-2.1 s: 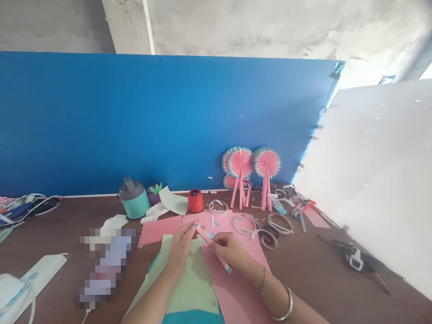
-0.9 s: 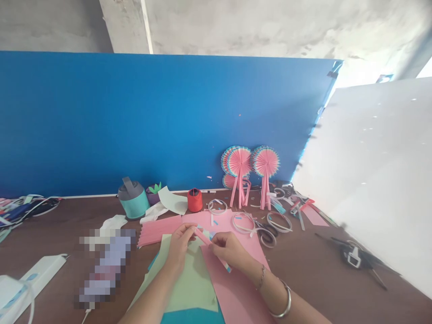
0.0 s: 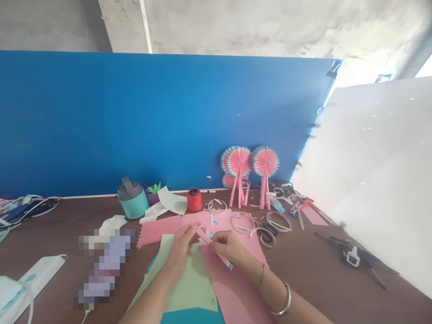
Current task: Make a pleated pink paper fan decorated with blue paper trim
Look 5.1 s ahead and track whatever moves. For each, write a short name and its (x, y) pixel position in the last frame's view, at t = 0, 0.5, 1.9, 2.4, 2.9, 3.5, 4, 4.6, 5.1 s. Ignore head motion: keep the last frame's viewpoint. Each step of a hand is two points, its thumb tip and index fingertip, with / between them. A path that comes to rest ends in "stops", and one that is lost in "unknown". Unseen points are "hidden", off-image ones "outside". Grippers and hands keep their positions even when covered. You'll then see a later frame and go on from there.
pleated pink paper strip with blue trim: (212, 245) (204, 242) (203, 233) (200, 229) (198, 228) (197, 227) (198, 227) (201, 232) (215, 223)
left hand: (197, 224)/(201, 223) (188, 222)/(192, 220) (187, 221)/(193, 222) (203, 229)/(205, 227) (195, 225)/(197, 224) (195, 224)/(196, 225) (194, 224)/(195, 225) (190, 222)/(189, 224) (169, 228)/(175, 209)
right hand: (212, 245)/(214, 251) (210, 250)/(211, 262) (215, 247)/(209, 248) (215, 242)/(211, 242) (216, 240)/(211, 230) (214, 243)/(212, 232) (214, 236)/(214, 242) (210, 248)/(210, 222) (218, 227)/(216, 232)

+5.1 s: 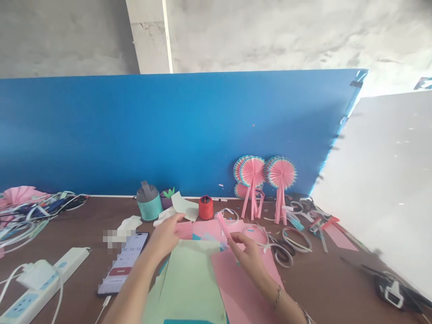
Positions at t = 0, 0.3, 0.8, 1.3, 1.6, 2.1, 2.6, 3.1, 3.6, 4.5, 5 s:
pleated pink paper strip with blue trim: (227, 233) (227, 233) (228, 232) (226, 254) (219, 253) (215, 252) (218, 253) (229, 255) (223, 254) (220, 263) (220, 260)
pleated pink paper strip with blue trim: (181, 230) (176, 235) (181, 215) (220, 245) (214, 233) (212, 235) (218, 238) (226, 251) stops
left hand: (181, 233)/(187, 215) (176, 246)/(185, 225) (179, 219)/(179, 223) (213, 239)/(210, 243) (212, 238)/(210, 239) (210, 236)/(216, 246) (213, 239)/(218, 241) (210, 243)/(214, 249) (212, 240)/(215, 246) (214, 239)/(212, 254) (215, 244)/(216, 256)
right hand: (229, 238)/(227, 243) (229, 238)/(227, 243) (228, 238)/(227, 242) (225, 250)/(228, 256) (220, 259)/(218, 260) (218, 256)/(209, 258) (218, 254)/(211, 259) (228, 256)/(220, 248) (225, 247)/(227, 252) (219, 255)/(220, 258) (218, 250)/(220, 257)

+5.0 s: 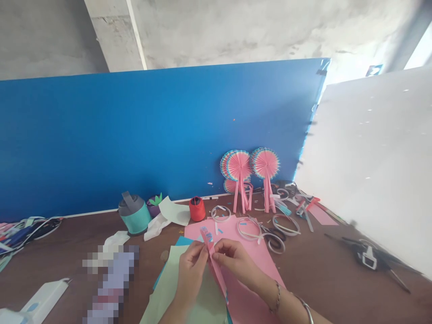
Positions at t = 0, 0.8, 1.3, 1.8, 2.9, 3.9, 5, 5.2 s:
pleated pink paper strip with blue trim: (215, 263) (212, 257) (201, 241) (194, 237) stops
pleated pink paper strip with blue trim: (213, 263) (209, 257) (199, 244) (192, 243) (192, 241) stops
left hand: (208, 247)/(211, 259) (208, 246)/(210, 253) (194, 237)/(196, 235) (185, 234)/(186, 232) (185, 234)/(184, 232) (184, 234)/(183, 231) (186, 236)/(186, 235) (187, 236)/(186, 234)
right hand: (212, 254)/(215, 259) (211, 256)/(214, 261) (219, 254)/(215, 255) (216, 266)/(214, 253) (218, 257)/(218, 250) (218, 252)/(215, 243) (220, 252)/(217, 248) (222, 251)/(219, 247)

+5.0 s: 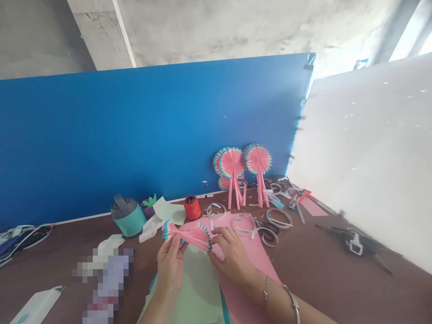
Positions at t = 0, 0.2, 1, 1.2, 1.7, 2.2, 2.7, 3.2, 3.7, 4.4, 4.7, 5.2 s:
right hand: (215, 249)/(211, 246) (217, 248)/(213, 244) (217, 249)/(211, 242) (218, 249)/(210, 242) (218, 248)/(213, 248) (219, 249)/(214, 248) (217, 252)/(208, 233) (215, 261)/(204, 241) (216, 251)/(211, 249) (217, 258)/(212, 256) stops

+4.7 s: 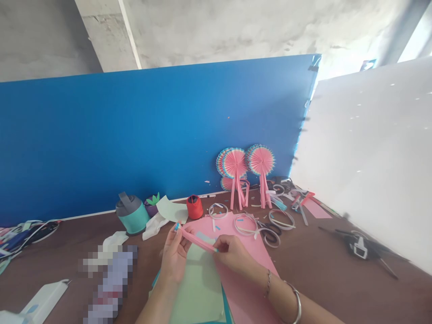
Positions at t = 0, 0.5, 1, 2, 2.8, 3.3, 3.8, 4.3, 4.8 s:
pleated pink paper strip with blue trim: (196, 239) (197, 240) (198, 240) (203, 242) (202, 239) (205, 242) (209, 248) (208, 244) (210, 243)
pleated pink paper strip with blue trim: (195, 241) (195, 242) (193, 243) (191, 253) (186, 254) (184, 258) stops
left hand: (182, 229)/(180, 225) (181, 229)/(180, 228) (184, 230)/(182, 229) (201, 238)/(205, 237) (202, 237)/(208, 242) unknown
right hand: (220, 258)/(215, 255) (219, 258)/(215, 255) (213, 255)/(209, 255) (212, 250)/(211, 253) (212, 245)/(211, 250) (212, 244)/(224, 257) (210, 251)/(213, 255) (215, 245)/(214, 249) (221, 236)/(220, 244)

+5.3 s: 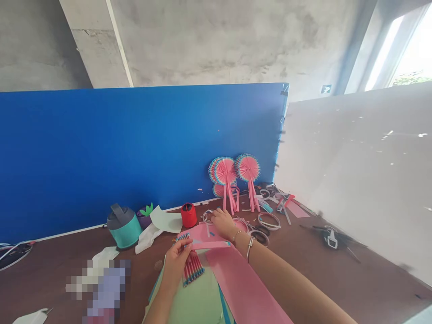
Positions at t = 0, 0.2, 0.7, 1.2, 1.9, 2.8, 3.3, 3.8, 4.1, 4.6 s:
pleated pink paper strip with blue trim: (206, 245) (207, 246) (212, 250) (216, 262) (214, 248) (218, 285) (223, 282) (218, 277) (218, 277) (216, 273)
thin white tape roll: (209, 217) (207, 209) (210, 215) (207, 227) (225, 212) (211, 238) (203, 238) (202, 241) (204, 240) (209, 239)
left hand: (195, 243)/(193, 242) (194, 243)/(193, 242) (196, 245)/(197, 246) (204, 246)/(202, 253) (199, 244)/(198, 243) (198, 241)/(199, 235) (203, 244)/(204, 249) (198, 241)/(199, 252) (198, 241)/(200, 253) (192, 239)/(198, 242)
right hand: (214, 223)/(209, 223) (213, 210)/(209, 215) (216, 221)/(215, 226) (215, 235)/(213, 239) (226, 222)/(224, 213) (223, 233)/(215, 228) (207, 252)/(204, 251) (208, 253)/(204, 259) (210, 248)/(206, 253) (217, 235)/(214, 238)

